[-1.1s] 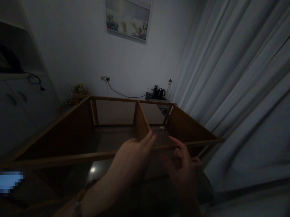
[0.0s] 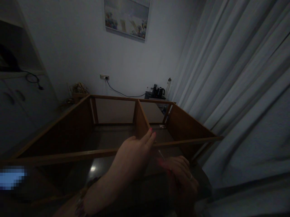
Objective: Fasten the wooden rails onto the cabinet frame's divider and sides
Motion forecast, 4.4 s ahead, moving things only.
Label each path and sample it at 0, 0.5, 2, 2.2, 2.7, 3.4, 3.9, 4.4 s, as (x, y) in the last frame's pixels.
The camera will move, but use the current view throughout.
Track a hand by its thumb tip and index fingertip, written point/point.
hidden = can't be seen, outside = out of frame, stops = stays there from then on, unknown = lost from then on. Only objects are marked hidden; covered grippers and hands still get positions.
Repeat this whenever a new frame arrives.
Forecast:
metal hex key: (162, 157) (161, 156) (159, 155) (161, 158) (165, 165) (158, 155) (159, 154) (160, 166)
left hand: (145, 148)/(154, 135) (146, 149)/(154, 135) (143, 149)/(154, 135) (147, 149)/(155, 135) (150, 148)/(156, 135) (152, 148)/(157, 134) (149, 148)/(155, 135) (147, 150)/(155, 136)
right hand: (169, 168)/(160, 166) (166, 166)/(157, 163) (160, 163)/(155, 160) (158, 165)/(154, 163) (156, 167)/(156, 167) (164, 166)/(159, 162) (163, 165)/(159, 156) (160, 172)/(155, 164)

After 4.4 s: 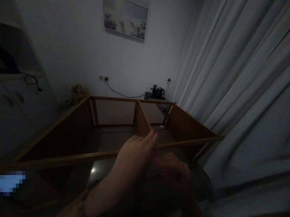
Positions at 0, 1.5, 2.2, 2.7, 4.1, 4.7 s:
metal hex key: (162, 167) (162, 156) stops
right hand: (162, 173)/(157, 166) (168, 161)/(168, 172) (165, 172)/(156, 167) (157, 167)/(159, 170) (167, 166)/(162, 155) (166, 165)/(168, 150)

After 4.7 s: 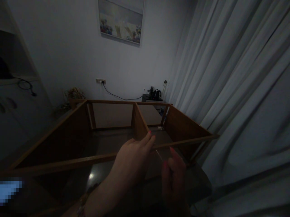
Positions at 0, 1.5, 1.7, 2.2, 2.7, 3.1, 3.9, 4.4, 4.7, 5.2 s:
metal hex key: (161, 157) (183, 154) (185, 155) hidden hidden hidden hidden hidden hidden hidden
left hand: (150, 151)/(154, 138) (154, 152)/(155, 138) (153, 150)/(154, 139) (153, 149)/(155, 140) (152, 148)/(153, 139) (153, 148)/(153, 138) (154, 155)/(154, 142) (151, 158)/(153, 142) (155, 155)/(153, 144) (155, 156)/(152, 144)
right hand: (164, 165)/(165, 150) (188, 161)/(184, 150) (189, 162)/(185, 153) (184, 168)/(182, 162) unknown

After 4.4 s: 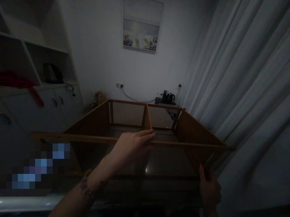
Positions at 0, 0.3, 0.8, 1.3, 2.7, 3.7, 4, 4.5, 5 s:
left hand: (152, 147)/(156, 135) (155, 145)/(156, 136) (155, 146)/(154, 136) (151, 157)/(155, 151) (145, 159)/(149, 154) (149, 150)/(145, 141) (150, 147)/(149, 141) (151, 144)/(151, 142) (153, 143)/(151, 143)
right hand: (200, 165)/(201, 167) (200, 165)/(201, 167) (198, 176)/(192, 169) (170, 158)/(164, 152) (151, 143)/(157, 146) (153, 145)/(156, 144) (159, 146)/(157, 145) (163, 149)/(157, 146) (164, 149)/(158, 147)

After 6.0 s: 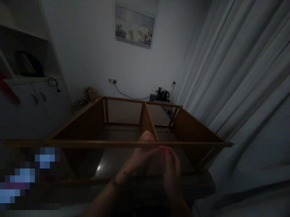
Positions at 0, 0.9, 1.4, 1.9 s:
left hand: (161, 148)/(155, 148) (162, 150)/(154, 148) (158, 165)/(153, 141) (156, 178)/(148, 141)
right hand: (166, 149)/(158, 148) (161, 149)/(155, 147) (154, 161)/(150, 161) (158, 162)/(155, 166)

